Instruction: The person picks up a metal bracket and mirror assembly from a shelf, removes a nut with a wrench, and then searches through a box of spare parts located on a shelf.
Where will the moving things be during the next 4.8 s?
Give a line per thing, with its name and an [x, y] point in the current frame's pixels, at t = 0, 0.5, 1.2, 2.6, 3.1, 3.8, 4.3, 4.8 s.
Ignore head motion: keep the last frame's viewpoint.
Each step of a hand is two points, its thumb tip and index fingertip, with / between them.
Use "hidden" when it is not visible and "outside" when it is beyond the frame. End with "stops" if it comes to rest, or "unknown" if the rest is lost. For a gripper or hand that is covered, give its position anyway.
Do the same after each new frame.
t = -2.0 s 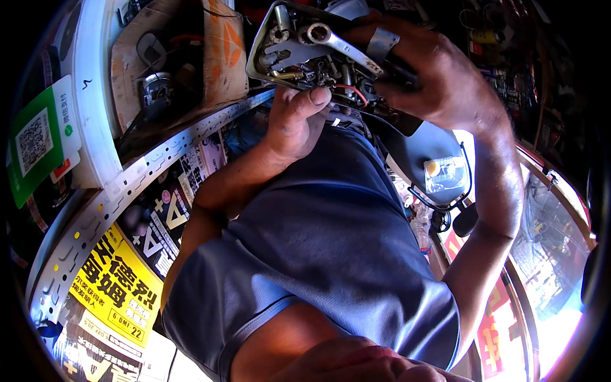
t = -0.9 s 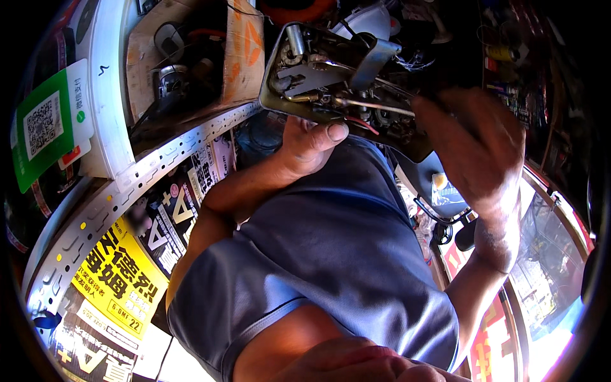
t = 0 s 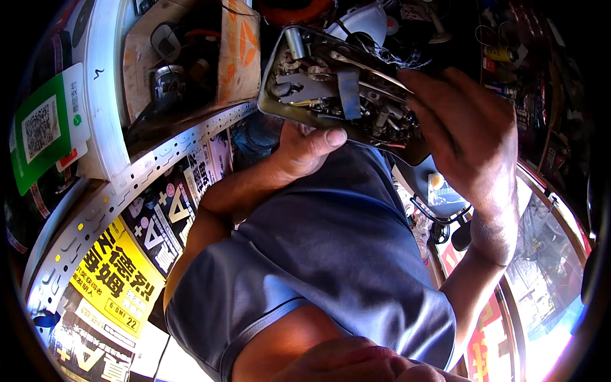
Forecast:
rectangular metal tin of hardware: [342, 92] [341, 102] [329, 79] [354, 89] [324, 63] outside outside outside
silver wrench: [370, 72] [368, 102] [344, 75] [436, 51] hidden hidden hidden hidden
bent flat metal bracket: [349, 93] [358, 115] [368, 98] [425, 48] hidden hidden hidden hidden
left hand: [340, 137]/[346, 80] [341, 141]/[343, 84] [341, 126]/[347, 75] [340, 118]/[348, 72] [330, 96]/[340, 67] [221, 54]/[212, 47] [244, 78]/[232, 79] [243, 75]/[227, 75]
right hand: [426, 108]/[414, 80] [436, 135]/[424, 108] [391, 121]/[388, 91] [408, 78]/[386, 54] [355, 104]/[347, 34] outside outside outside

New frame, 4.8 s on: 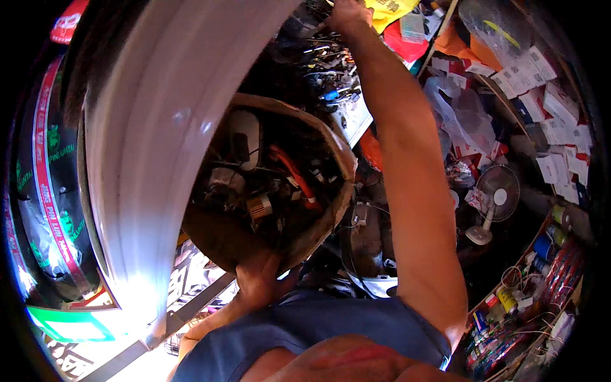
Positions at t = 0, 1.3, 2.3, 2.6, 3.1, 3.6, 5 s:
cardboard box of spare parts: [267, 181] [289, 197] [291, 209] [286, 211] [276, 219] [293, 217] [291, 216]
curved orange-sleeved tube: [294, 177] [296, 166] hidden hidden [292, 214] [290, 199] [287, 251]
chrome and black housing: [225, 181] [225, 181] hidden hidden [324, 191] hidden hidden
left hand: [295, 265]/[282, 258] [316, 270]/[307, 268] [344, 291]/[346, 270] [329, 284]/[328, 268] [323, 274]/[316, 272] [334, 281]/[333, 273] [332, 282]/[330, 273]
right hand: [332, 12]/outside [322, 189]/[321, 176] [216, 191]/[242, 153] [225, 224]/[224, 173] [295, 187]/[297, 182] [291, 198]/[294, 187] [239, 216]/[220, 208]

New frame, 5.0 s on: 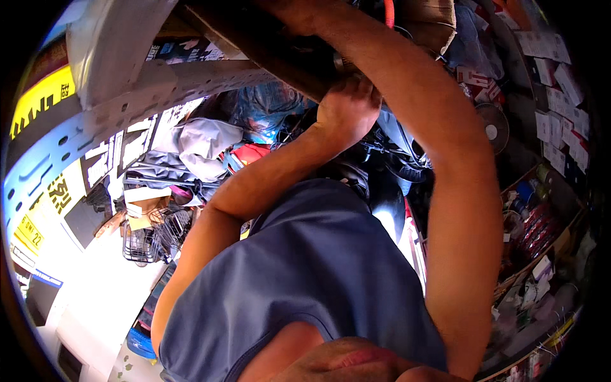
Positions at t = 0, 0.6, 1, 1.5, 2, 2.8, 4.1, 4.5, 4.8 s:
cardboard box of spare parts: [325, 38] [334, 29] [341, 28] [334, 36] [347, 25] [341, 28] [366, 25] [358, 23] [357, 26]
mirror with long metal stalk: hidden hidden hidden hidden hidden [356, 25] [403, 69] stops
left hand: [371, 105]/[371, 93] [369, 96]/[368, 89] [370, 99]/[372, 88] [370, 99]/[369, 88] [381, 98]/[382, 83] [377, 101]/[375, 93] [396, 122]/[397, 105] [382, 108]/[382, 96] [318, 98]/[298, 91]
right hand: [276, 10]/outside [317, 7]/outside [307, 32]/[298, 21] outside outside [420, 26]/[390, 12] [278, 31]/[266, 21] [327, 35]/[310, 27] [339, 43]/[320, 31]

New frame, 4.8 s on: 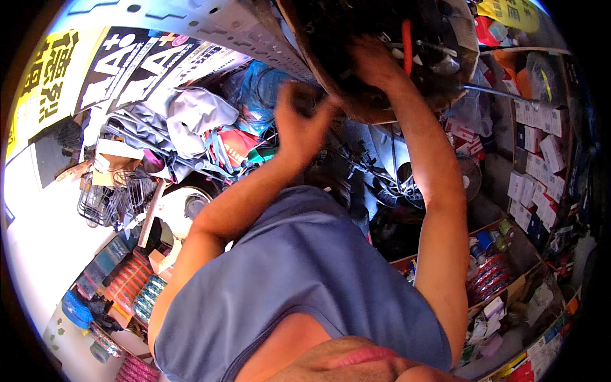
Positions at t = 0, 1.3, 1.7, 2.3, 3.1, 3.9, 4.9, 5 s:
cardboard box of spare parts: [380, 53] [388, 64] [384, 66] [382, 78] [379, 83] [381, 87] stops
curved orange-sleeved tube: [408, 46] [408, 46] [408, 46] [408, 46] [428, 101] [424, 88] [418, 95] [418, 95]
left hand: [337, 100]/[318, 90] [336, 83]/[322, 65] [332, 93]/[313, 69] [337, 106]/[316, 76] [337, 110]/[317, 79] [338, 111]/[313, 76] [337, 112]/[315, 79] [336, 112]/[317, 80]
right hand: [359, 62]/[346, 47] [339, 48]/[334, 39] [349, 85]/[340, 66] [351, 81]/[351, 71] [372, 90]/[377, 74] [381, 66]/[377, 50] [361, 85]/[348, 70] [341, 71]/[336, 66]

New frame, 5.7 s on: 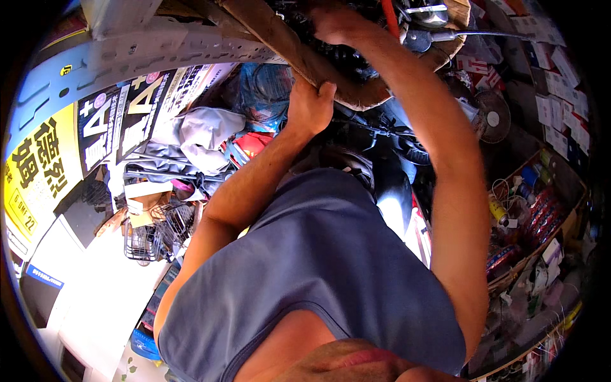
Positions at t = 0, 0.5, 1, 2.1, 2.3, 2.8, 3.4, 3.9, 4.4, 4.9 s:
cardboard box of spare parts: [358, 43] [353, 41] [351, 36] [354, 31] [355, 27] [355, 25] [355, 29] [349, 21] stops
left hand: [328, 82]/[313, 63] [323, 80]/[317, 60] [325, 78]/[316, 61] [328, 80]/[294, 55] [330, 79]/[297, 54] [329, 77]/[307, 55] [328, 78]/[299, 55] [323, 77]/[311, 58] [324, 78]/[312, 61] [326, 81]/[321, 68]
right hand: [325, 34]/[317, 28] [334, 54]/[319, 43] [299, 1]/outside [323, 19]/outside outside [290, 1]/outside [310, 24]/[306, 8] [278, 13]/outside [328, 24]/[312, 15] outside

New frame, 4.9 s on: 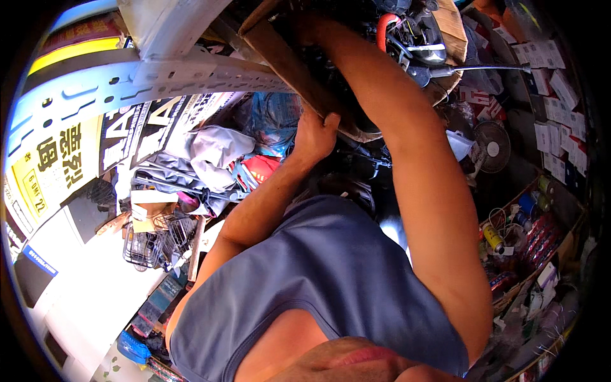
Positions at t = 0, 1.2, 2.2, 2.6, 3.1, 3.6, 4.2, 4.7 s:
cardboard box of spare parts: [355, 59] [357, 61] [360, 63] [358, 60] [362, 58] [360, 49] stops
left hand: [331, 114]/[327, 102] [332, 116]/[326, 100] [335, 117]/[328, 101] [335, 114]/[326, 96] [341, 115]/[307, 93] [339, 116]/[301, 91] stops
right hand: [288, 29]/[283, 16] [304, 37]/[303, 30] [318, 8]/[316, 4] [317, 5]/outside [339, 50]/[332, 39] outside [342, 47]/[329, 34] [339, 38]/[329, 31]

